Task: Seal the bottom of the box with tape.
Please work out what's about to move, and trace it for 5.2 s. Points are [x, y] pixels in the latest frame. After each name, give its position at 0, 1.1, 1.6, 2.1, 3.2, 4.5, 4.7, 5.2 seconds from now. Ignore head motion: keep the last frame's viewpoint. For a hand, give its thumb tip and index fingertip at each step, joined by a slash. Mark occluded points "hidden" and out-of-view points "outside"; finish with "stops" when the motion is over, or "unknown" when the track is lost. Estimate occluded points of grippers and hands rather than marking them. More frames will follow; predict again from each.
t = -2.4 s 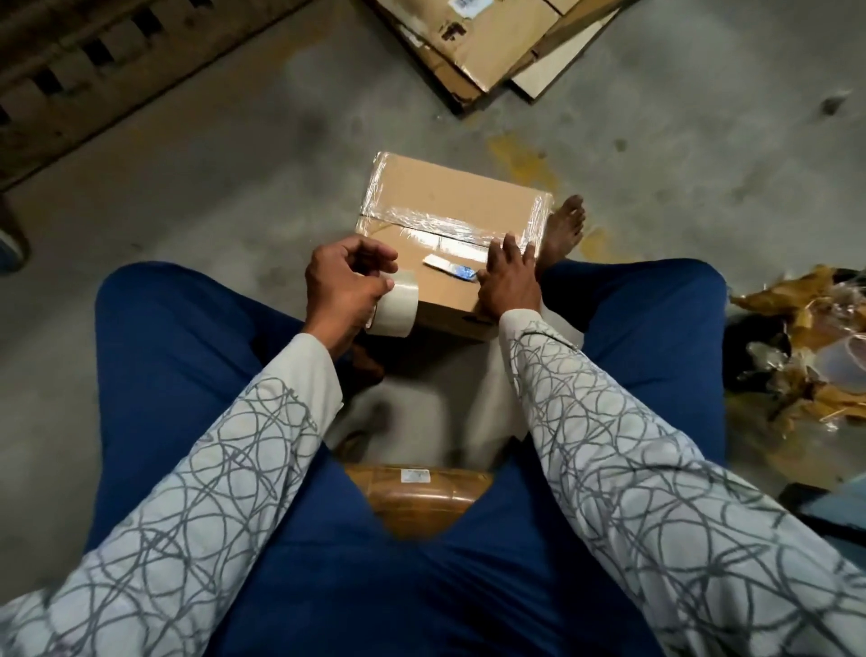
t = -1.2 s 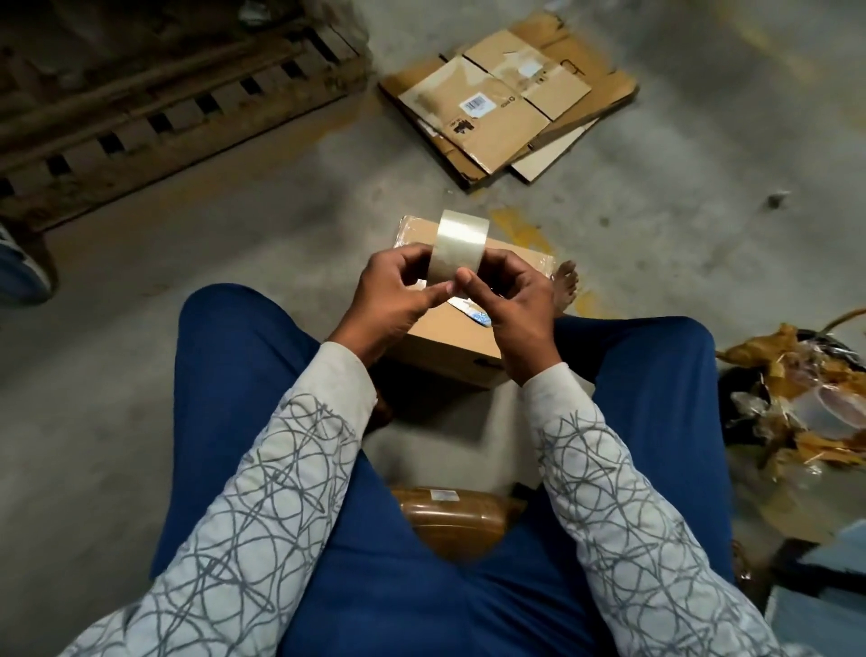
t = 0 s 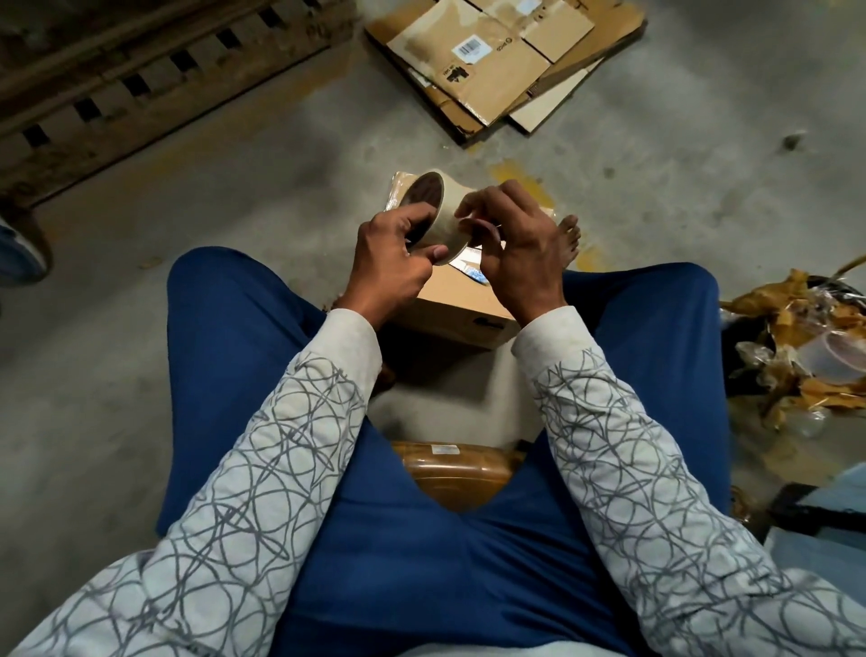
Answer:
roll of clear packing tape: [438, 217] [439, 217] [429, 171] [430, 169] [462, 190] [440, 172] [442, 168] [428, 175]
left hand: [439, 249]/[436, 213] [444, 252]/[440, 219] [444, 221]/[444, 200] [441, 224]/[443, 204] [473, 245]/[473, 209] [450, 207]/[450, 204] [450, 202]/[448, 202] [438, 203]/[434, 201]
right hand: [479, 221]/[471, 214] [496, 230]/[477, 217] [480, 194]/[482, 188] [474, 200]/[481, 193] [504, 185]/[496, 186] [481, 193]/[486, 199] [483, 192]/[486, 198] [483, 185]/[482, 185]

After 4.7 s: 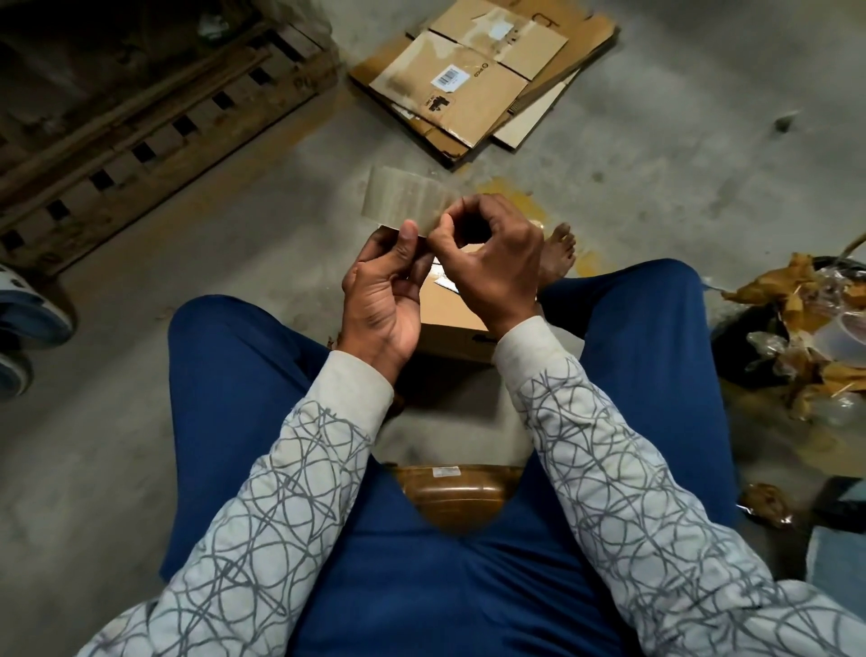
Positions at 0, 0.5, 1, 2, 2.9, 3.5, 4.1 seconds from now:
roll of clear packing tape: [406, 201] [396, 209] [391, 207] [383, 207] [382, 207] [402, 224] [431, 247]
left hand: [418, 232]/[416, 231] [408, 234]/[406, 231] [411, 237]/[408, 235] [405, 235]/[396, 231] [389, 229]/[386, 228] [404, 250]/[407, 247] [436, 239]/[432, 256]
right hand: [449, 219]/[453, 223] [448, 212]/[449, 211] [438, 219]/[442, 223] [432, 216]/[440, 196] [470, 208]/[454, 203] [443, 221]/[453, 205] [459, 207]/[465, 195]

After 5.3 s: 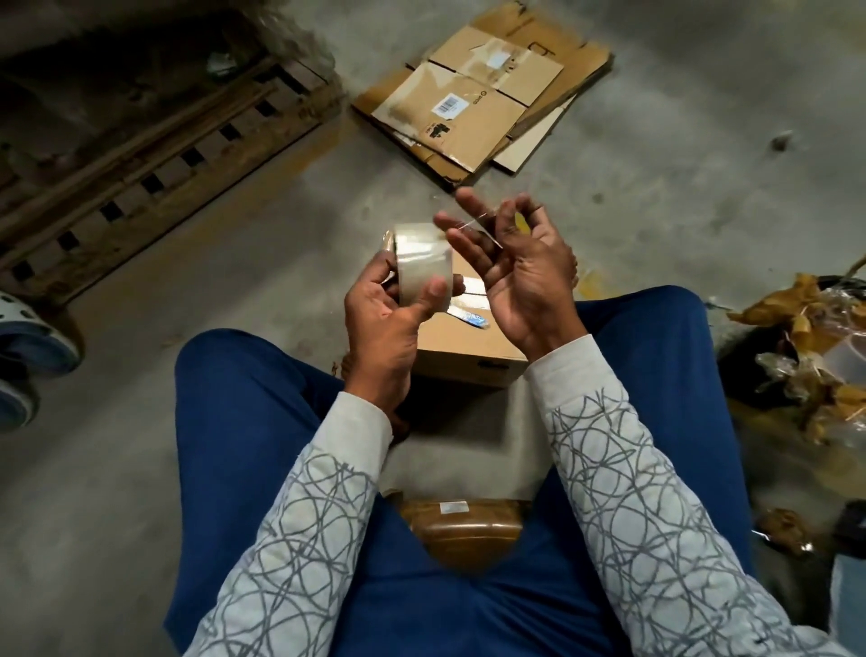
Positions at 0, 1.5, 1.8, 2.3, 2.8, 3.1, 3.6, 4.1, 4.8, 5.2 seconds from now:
roll of clear packing tape: [422, 263] [385, 265] [412, 293] [378, 249] [345, 243] [366, 249] [399, 251] [402, 243] [423, 265] [428, 254]
left hand: [446, 279]/[427, 254] [386, 323]/[356, 279] [395, 336]/[411, 285] [386, 293]/[376, 250] [363, 274]/[342, 244] [381, 270]/[363, 242] [392, 276]/[381, 242] [405, 269]/[383, 252] [408, 251]/[420, 246] [426, 260]/[425, 249]
right hand: [499, 201]/[505, 203] [553, 188]/[554, 186] [537, 192]/[459, 241] [492, 233]/[478, 251] [514, 305]/[497, 271] [401, 288]/[418, 198] [414, 265]/[414, 235] [459, 241]/[442, 237] [462, 226]/[461, 222] [496, 212]/[488, 206]

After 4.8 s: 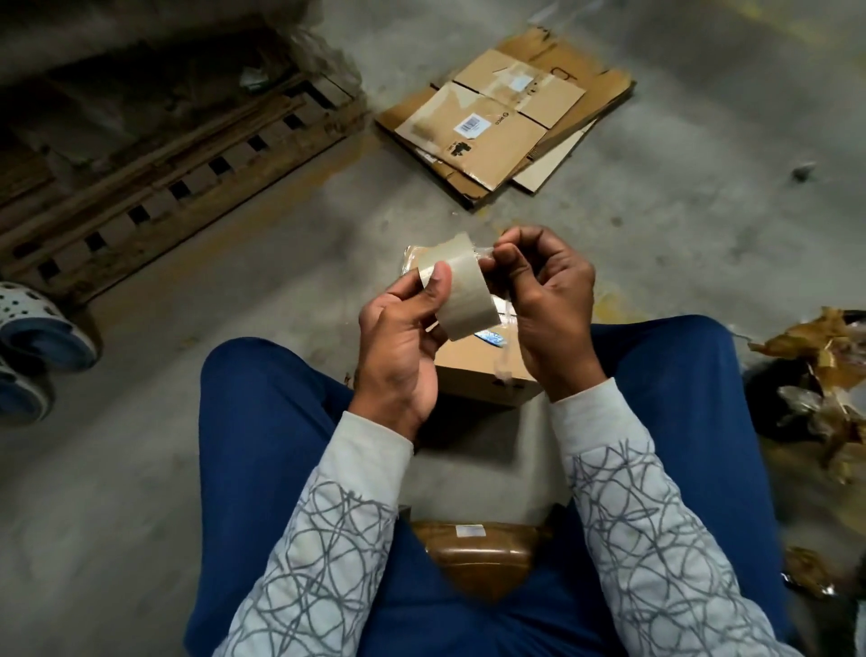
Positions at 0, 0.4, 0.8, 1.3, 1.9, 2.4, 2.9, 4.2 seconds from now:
roll of clear packing tape: [456, 286] [463, 276] [461, 280] [455, 291] [457, 316] [432, 310] [417, 290] [364, 322]
left hand: [444, 272]/[453, 267] [462, 282]/[459, 271] [448, 292]/[440, 274] [435, 301]/[437, 296] [464, 293]/[475, 283] [445, 317]/[442, 294] [423, 325]/[409, 302] [338, 293]/[334, 302]
right hand: [497, 250]/[497, 246] [531, 237]/[525, 231] [549, 237]/[549, 225] [579, 232]/[585, 214] [475, 253]/[505, 201] [517, 251]/[565, 203] [537, 241]/[574, 216] [530, 270]/[500, 274]

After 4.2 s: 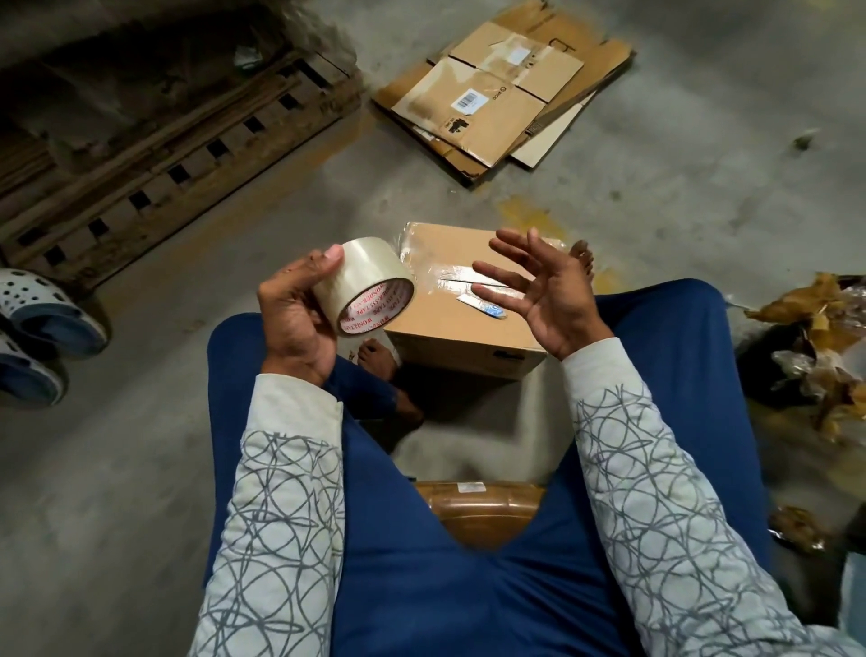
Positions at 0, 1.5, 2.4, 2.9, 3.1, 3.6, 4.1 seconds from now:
roll of clear packing tape: [365, 286] [356, 313] [345, 317] [377, 343] [378, 356] [430, 300] [592, 237]
taped brown cardboard box: [474, 295] [474, 295] [474, 295] [474, 295] [474, 295] [474, 295] [480, 272]
small blue and silver cutter blade: [482, 305] [399, 285] [392, 305] [420, 342] [424, 363] [432, 259] [601, 206]
left hand: [340, 258]/[336, 266] [339, 278]/[333, 288] [330, 297]/[319, 306] [370, 317]/[358, 326] [381, 321]/[376, 332] [416, 285]/[426, 293] [442, 259]/[441, 264]
right hand: [525, 235]/[497, 241] [403, 289]/[399, 278] [432, 321]/[391, 289] [417, 317]/[426, 296] [457, 260]/[471, 245] [450, 315]/[447, 332] [582, 260]/[589, 255]

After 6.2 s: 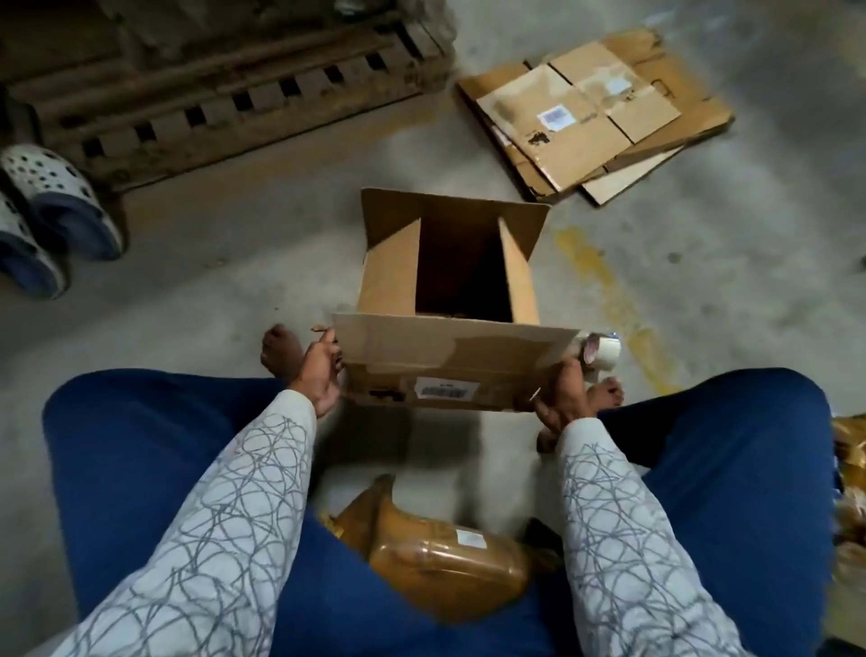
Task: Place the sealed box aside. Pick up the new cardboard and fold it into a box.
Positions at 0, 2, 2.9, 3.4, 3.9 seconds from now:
taped brown cardboard box: [453, 309] [366, 289] hidden hidden hidden
flattened cardboard box with barcode label: [578, 115] [578, 115] [578, 115] [578, 115] [564, 132]
left hand: [339, 352]/[359, 332] [357, 331]/[355, 355] unknown
right hand: [556, 343]/[537, 348] [393, 346]/[411, 312] unknown

